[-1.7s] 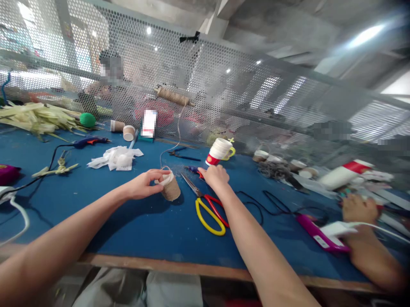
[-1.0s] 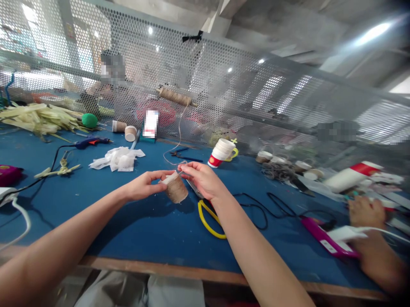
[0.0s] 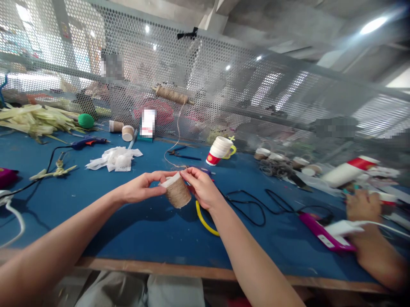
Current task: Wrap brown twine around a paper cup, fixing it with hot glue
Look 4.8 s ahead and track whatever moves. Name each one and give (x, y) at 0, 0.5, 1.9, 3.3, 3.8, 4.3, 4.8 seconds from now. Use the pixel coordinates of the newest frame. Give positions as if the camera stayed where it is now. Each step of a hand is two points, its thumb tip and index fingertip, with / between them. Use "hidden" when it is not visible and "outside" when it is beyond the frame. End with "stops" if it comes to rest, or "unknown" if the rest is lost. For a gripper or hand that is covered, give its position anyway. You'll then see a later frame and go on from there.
twine-wrapped paper cup: (177, 191) (178, 190) (170, 194) (176, 196) (170, 185) (167, 182) (167, 182)
blue hot glue gun: (206, 172) (206, 172) (206, 172) (200, 172) (198, 165) (195, 173) (193, 180)
left hand: (167, 189)/(167, 193) (168, 196)/(169, 192) (171, 189)/(169, 190) (169, 196)/(168, 197) (163, 185)/(161, 186) (161, 180)/(159, 182) (161, 181)/(160, 182)
right hand: (180, 171)/(182, 175) (182, 170)/(183, 176) (172, 181)/(172, 183) (203, 179)/(205, 174) (198, 176)/(199, 174) (191, 185)/(190, 184) (187, 187)/(193, 197)

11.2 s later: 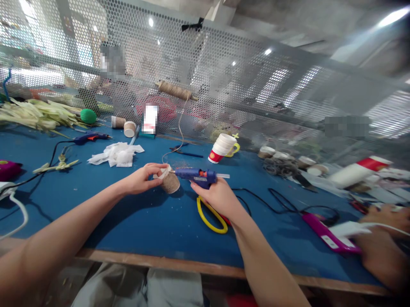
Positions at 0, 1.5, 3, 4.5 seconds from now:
twine-wrapped paper cup: (170, 181) (170, 180) (172, 184) (176, 193)
blue hot glue gun: (199, 176) (200, 172) hidden (196, 165)
left hand: (163, 181)/(160, 182) (162, 181)/(159, 182) (165, 185)/(162, 187) (169, 188)/(168, 192)
right hand: (194, 184)/(197, 191) (193, 180)/(202, 190) (169, 167)/(177, 170) (187, 173)/(188, 173)

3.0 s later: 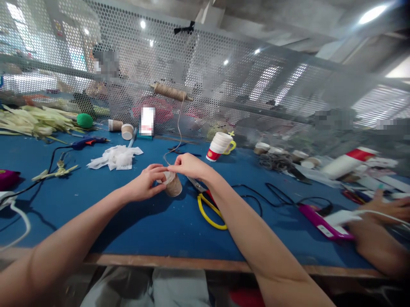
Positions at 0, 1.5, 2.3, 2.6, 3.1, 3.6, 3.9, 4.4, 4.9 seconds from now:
twine-wrapped paper cup: (173, 184) (177, 193) (179, 196) (179, 196) (179, 193) (178, 195) (179, 197) stops
left hand: (166, 186)/(163, 188) (170, 188)/(169, 193) (170, 190)/(169, 195) (171, 189)/(170, 195) (170, 188)/(169, 193) (169, 189)/(169, 194) stops
right hand: (169, 168)/(176, 170) (187, 173)/(188, 173) (184, 176)/(185, 177) (183, 177)/(184, 179) (187, 178)/(187, 175) (189, 177)/(189, 182) (186, 179)/(186, 184) (188, 180)/(190, 186) (185, 180)/(186, 184)

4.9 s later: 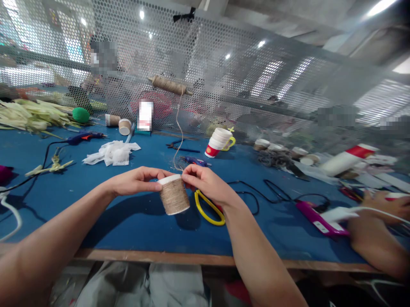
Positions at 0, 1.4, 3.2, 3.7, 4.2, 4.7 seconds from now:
twine-wrapped paper cup: (174, 194) (166, 194) (168, 179) (166, 179) (163, 174) (163, 175)
blue hot glue gun: (197, 162) (197, 162) (198, 164) (211, 146) (189, 165) (187, 169)
brown twine strand: (183, 137) (182, 138) (175, 134) stops
left hand: (164, 187)/(164, 192) (169, 191)/(166, 186) (162, 178)/(159, 180) (159, 174)/(158, 177) (158, 170)/(155, 174) (158, 171)/(155, 174)
right hand: (182, 176)/(182, 180) (172, 182)/(169, 183) (197, 169)/(199, 171) (202, 156)/(204, 156) (183, 173)/(188, 181) (182, 177)/(185, 184)

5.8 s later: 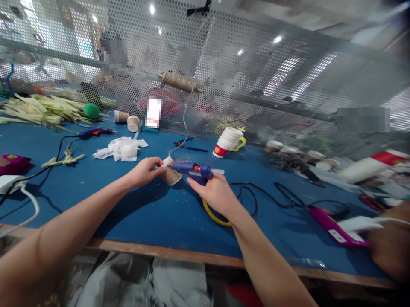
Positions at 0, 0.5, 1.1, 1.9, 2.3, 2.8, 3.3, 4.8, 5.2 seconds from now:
blue hot glue gun: (195, 171) (199, 168) (197, 170) (201, 166) (201, 167) (201, 166) (199, 168) (204, 165) (204, 165)
left hand: (166, 168)/(164, 171) (167, 168)/(163, 172) (167, 169)/(164, 172) (165, 169)/(170, 164) (165, 170)/(170, 164) (166, 170)/(170, 163) (166, 170)/(165, 172) (166, 170)/(172, 160) (166, 170)/(171, 163)
right hand: (190, 178)/(189, 180) (192, 174)/(192, 178) (191, 176)/(189, 173) (194, 174)/(197, 182) (194, 175)/(199, 183) (193, 175)/(198, 183) (193, 176)/(199, 185) (195, 174)/(206, 184) (195, 175)/(202, 183)

